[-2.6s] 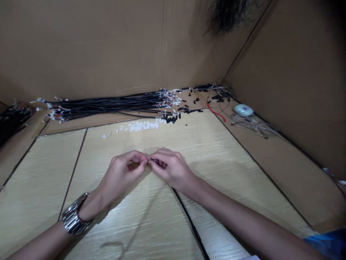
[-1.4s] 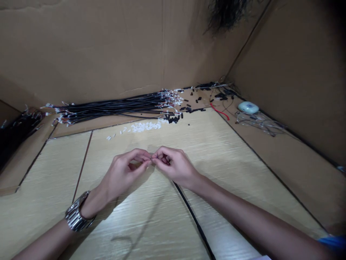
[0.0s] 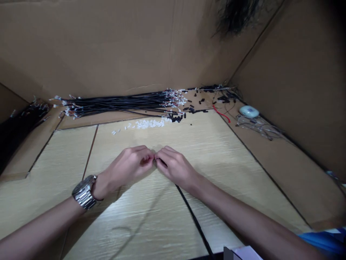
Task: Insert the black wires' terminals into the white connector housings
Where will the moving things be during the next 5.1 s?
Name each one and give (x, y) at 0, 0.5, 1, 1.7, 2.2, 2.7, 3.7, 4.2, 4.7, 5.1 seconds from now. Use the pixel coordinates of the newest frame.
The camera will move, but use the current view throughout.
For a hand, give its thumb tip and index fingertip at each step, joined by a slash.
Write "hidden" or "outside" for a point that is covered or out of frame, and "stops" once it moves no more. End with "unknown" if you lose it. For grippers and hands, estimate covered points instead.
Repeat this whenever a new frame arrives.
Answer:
black multi-wire cable: (190, 209) (193, 212) (191, 211) (191, 210) (190, 205) (180, 197) (180, 196) (184, 201) stops
small white connector housing: hidden (152, 155) (149, 156) (150, 157) (152, 158) (150, 158) (151, 160) (153, 163) stops
left hand: (150, 160)/(152, 164) (151, 158)/(155, 159) (152, 158)/(153, 160) (154, 159)/(153, 162) (153, 160)/(154, 164) (152, 159)/(155, 164) (153, 161)/(156, 166) (156, 165)/(156, 169) (156, 169)/(157, 173) (156, 168)/(156, 172)
right hand: (157, 159)/(155, 165) (158, 157)/(152, 158) (157, 158)/(152, 159) (155, 159)/(154, 159) (154, 161)/(154, 162) (153, 161)/(154, 164) (153, 161)/(155, 167) (155, 164)/(159, 170) stops

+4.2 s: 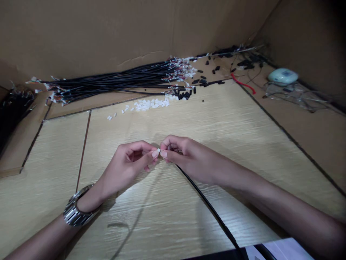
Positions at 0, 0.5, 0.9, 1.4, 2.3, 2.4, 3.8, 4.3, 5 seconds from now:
black multi-wire cable: (201, 195) (202, 196) (202, 196) (202, 198) (200, 201) stops
small white connector housing: (158, 151) (161, 155) (159, 154) (157, 149) (158, 156) (158, 156) (159, 158) (158, 164) (158, 159)
left hand: (161, 153)/(162, 157) (163, 158)/(163, 162) (162, 156)/(163, 161) (160, 151)/(159, 159) (161, 157)/(160, 163) (161, 158)/(160, 164) (160, 162)/(161, 171) (161, 167)/(157, 181) (158, 165)/(156, 175)
right hand: (160, 152)/(165, 159) (163, 156)/(167, 162) (162, 154)/(165, 161) (163, 155)/(160, 159) (163, 162)/(163, 168) (163, 162)/(163, 169) (166, 162)/(169, 172) (167, 167)/(167, 176) (164, 165)/(164, 171)

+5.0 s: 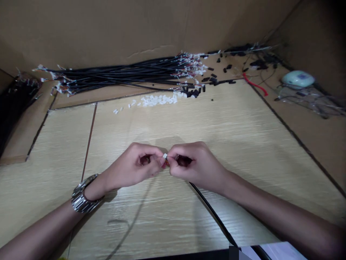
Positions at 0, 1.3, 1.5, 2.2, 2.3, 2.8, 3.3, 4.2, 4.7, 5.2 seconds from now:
black multi-wire cable: (204, 201) (197, 192) (195, 187) (201, 184) (202, 184) (202, 189) (210, 188) (217, 195) (214, 195) (212, 194)
small white connector housing: (165, 156) (161, 150) (159, 147) (162, 143) (160, 142) (162, 150) (160, 143) (163, 142) (162, 149) (162, 149)
left hand: (165, 161)/(162, 171) (164, 152)/(158, 165) (164, 148)/(160, 160) (165, 156)/(160, 161) (165, 157)/(159, 164) (163, 150)/(165, 144) (166, 159)/(169, 159) (160, 150)/(162, 135) (163, 151)/(164, 152) (163, 151)/(164, 152)
right hand: (170, 162)/(170, 168) (165, 158)/(164, 160) (164, 154)/(168, 153) (169, 143)/(171, 149) (168, 143)/(171, 148) (164, 151)/(168, 154) (168, 140)/(169, 146) (169, 146)/(169, 153) stops

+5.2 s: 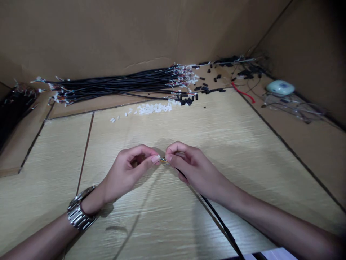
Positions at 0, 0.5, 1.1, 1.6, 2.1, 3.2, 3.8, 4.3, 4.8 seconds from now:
black multi-wire cable: (207, 201) (208, 202) (211, 203) (214, 206) (213, 206) (204, 201) (206, 211) (206, 208) (207, 208)
small white connector housing: (158, 157) (158, 158) (158, 157) (159, 158) (158, 158) (158, 152) (153, 151) (153, 152) (154, 155)
left hand: (159, 159)/(161, 160) (158, 158)/(159, 160) (160, 158)/(160, 160) (159, 159)/(160, 160) (160, 159)/(158, 161) (159, 157)/(160, 159) (153, 160)/(155, 162) (155, 152)/(157, 151) (153, 158)/(157, 154)
right hand: (165, 154)/(166, 161) (165, 156)/(166, 161) (165, 154)/(167, 162) (165, 154)/(166, 162) (165, 154)/(164, 160) (162, 156)/(160, 155) (163, 160)/(154, 160) (160, 158)/(158, 162) (160, 159)/(161, 164)

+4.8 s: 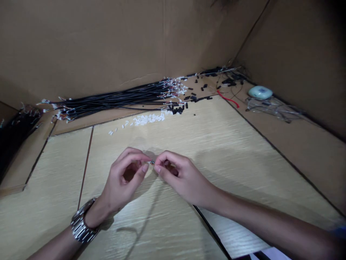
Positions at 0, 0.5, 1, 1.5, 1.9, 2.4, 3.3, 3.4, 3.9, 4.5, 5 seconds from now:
black multi-wire cable: (198, 209) (198, 209) (201, 212) (201, 212) (201, 213) (205, 215) (206, 214) (206, 214) (207, 217) (202, 210) (191, 205)
left hand: (148, 166)/(151, 162) (146, 168)/(149, 162) (150, 163)/(148, 170) (151, 167)/(151, 171) (150, 166)/(151, 172) (152, 165)/(153, 173) (153, 165)/(152, 175) (153, 166)/(152, 175) (153, 170)/(153, 177) (154, 167)/(153, 177) (152, 163)/(150, 171)
right hand: (155, 167)/(156, 171) (155, 166)/(157, 172) (162, 166)/(161, 169) (161, 166)/(161, 169) (161, 167)/(160, 170) (163, 167)/(160, 169) (161, 166)/(159, 166) (161, 167)/(159, 167) (161, 170)/(155, 170) (158, 171)/(152, 171) (154, 167)/(154, 168)

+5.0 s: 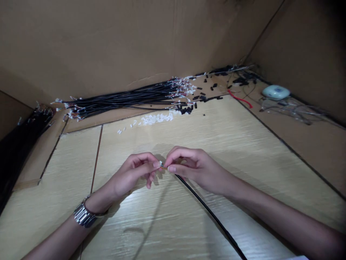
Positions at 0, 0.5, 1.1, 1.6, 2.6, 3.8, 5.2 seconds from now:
black multi-wire cable: (205, 208) (205, 207) (210, 211) (209, 213) (212, 213) (210, 211) (215, 218)
small white connector housing: (160, 163) (161, 164) (165, 165) (164, 166) (163, 167) (164, 167) (165, 170)
left hand: (162, 163)/(160, 171) (159, 164)/(158, 159) (158, 172)/(164, 171) (159, 175)/(163, 174) (164, 167)/(165, 175) (164, 167)/(163, 175) (162, 169)/(163, 174)
right hand: (165, 167)/(164, 168) (168, 170)/(170, 173) (167, 170)/(169, 174) (167, 174)/(168, 177) (173, 168)/(170, 172) (170, 165)/(170, 171) (169, 169)/(170, 172)

